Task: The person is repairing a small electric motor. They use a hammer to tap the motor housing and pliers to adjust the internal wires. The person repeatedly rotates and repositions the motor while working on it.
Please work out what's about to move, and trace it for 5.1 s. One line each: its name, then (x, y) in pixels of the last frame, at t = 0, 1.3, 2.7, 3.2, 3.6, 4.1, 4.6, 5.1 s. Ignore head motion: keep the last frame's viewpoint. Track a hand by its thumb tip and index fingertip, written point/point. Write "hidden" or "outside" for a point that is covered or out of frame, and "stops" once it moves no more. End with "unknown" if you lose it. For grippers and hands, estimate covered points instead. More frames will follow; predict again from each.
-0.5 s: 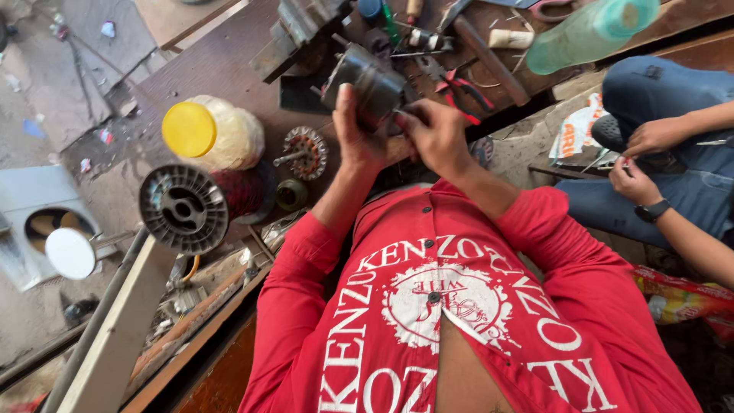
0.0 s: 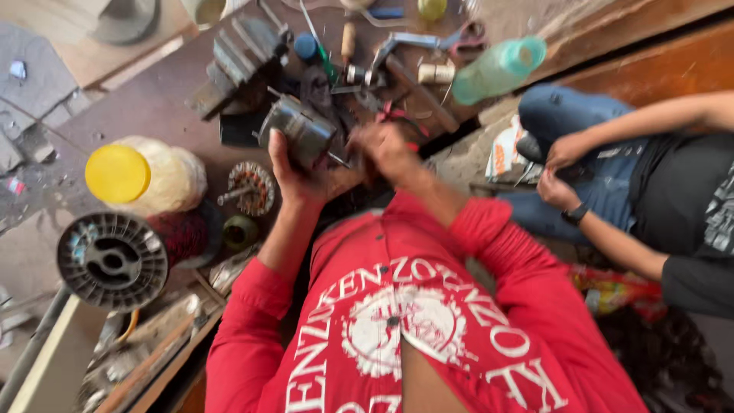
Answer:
small cylindrical electric motor: (298, 130) (338, 154) (331, 148) (390, 131) (383, 161) (353, 223) (342, 238) (344, 284)
wooden-handled hammer: (411, 86) (378, 162) (414, 97) stops
green plastic water bottle: (499, 69) (499, 69) (499, 69) (499, 69) (499, 69) (499, 69) (499, 69) (470, 21)
left hand: (271, 137)/(295, 115) (315, 147)/(348, 131) (299, 150)/(338, 126) (369, 151)/(373, 131) (362, 184)/(367, 154) (334, 240)/(338, 211) (321, 256)/(331, 221) (323, 304)/(332, 264)
right hand: (356, 134)/(356, 137) (409, 201)/(402, 169) (416, 150)/(463, 100) (442, 145)/(446, 134) (440, 170)/(440, 171) (407, 239)/(408, 234) (441, 167)/(450, 165) (453, 66)/outside

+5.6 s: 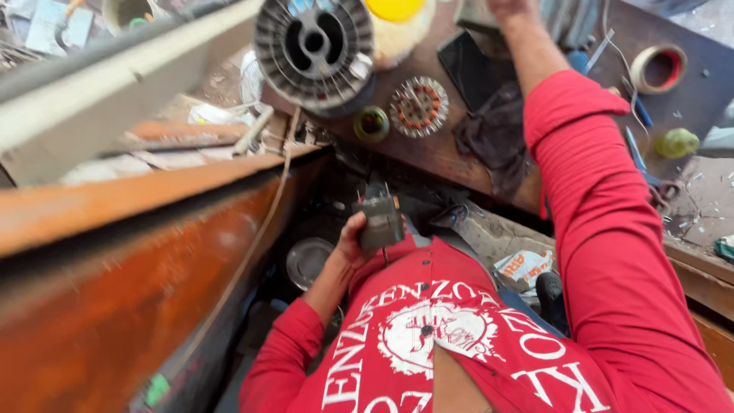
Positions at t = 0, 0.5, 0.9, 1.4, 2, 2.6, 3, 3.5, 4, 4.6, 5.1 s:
small cylindrical electric motor: (380, 221) (376, 194) (505, 175) (583, 242) (598, 265) (597, 263) (628, 278) (560, 222) (529, 188) (501, 202) (522, 205)
wooden-handled hammer: (605, 209) (605, 209) (605, 209) (605, 209) (605, 209) (605, 209) (605, 209) (605, 209) (605, 209) (616, 200) (629, 241)
green plastic water bottle: (609, 129) (514, 52) outside stops
left hand: (359, 217)/(394, 203) (356, 189)/(390, 181) (473, 163)/(495, 155) (567, 236)/(583, 214) (588, 276)/(581, 239) (579, 260)/(595, 234) (600, 277)/(618, 249) (542, 212)/(556, 208) (522, 174)/(537, 179) (493, 188)/(517, 185) (519, 179)/(547, 188)

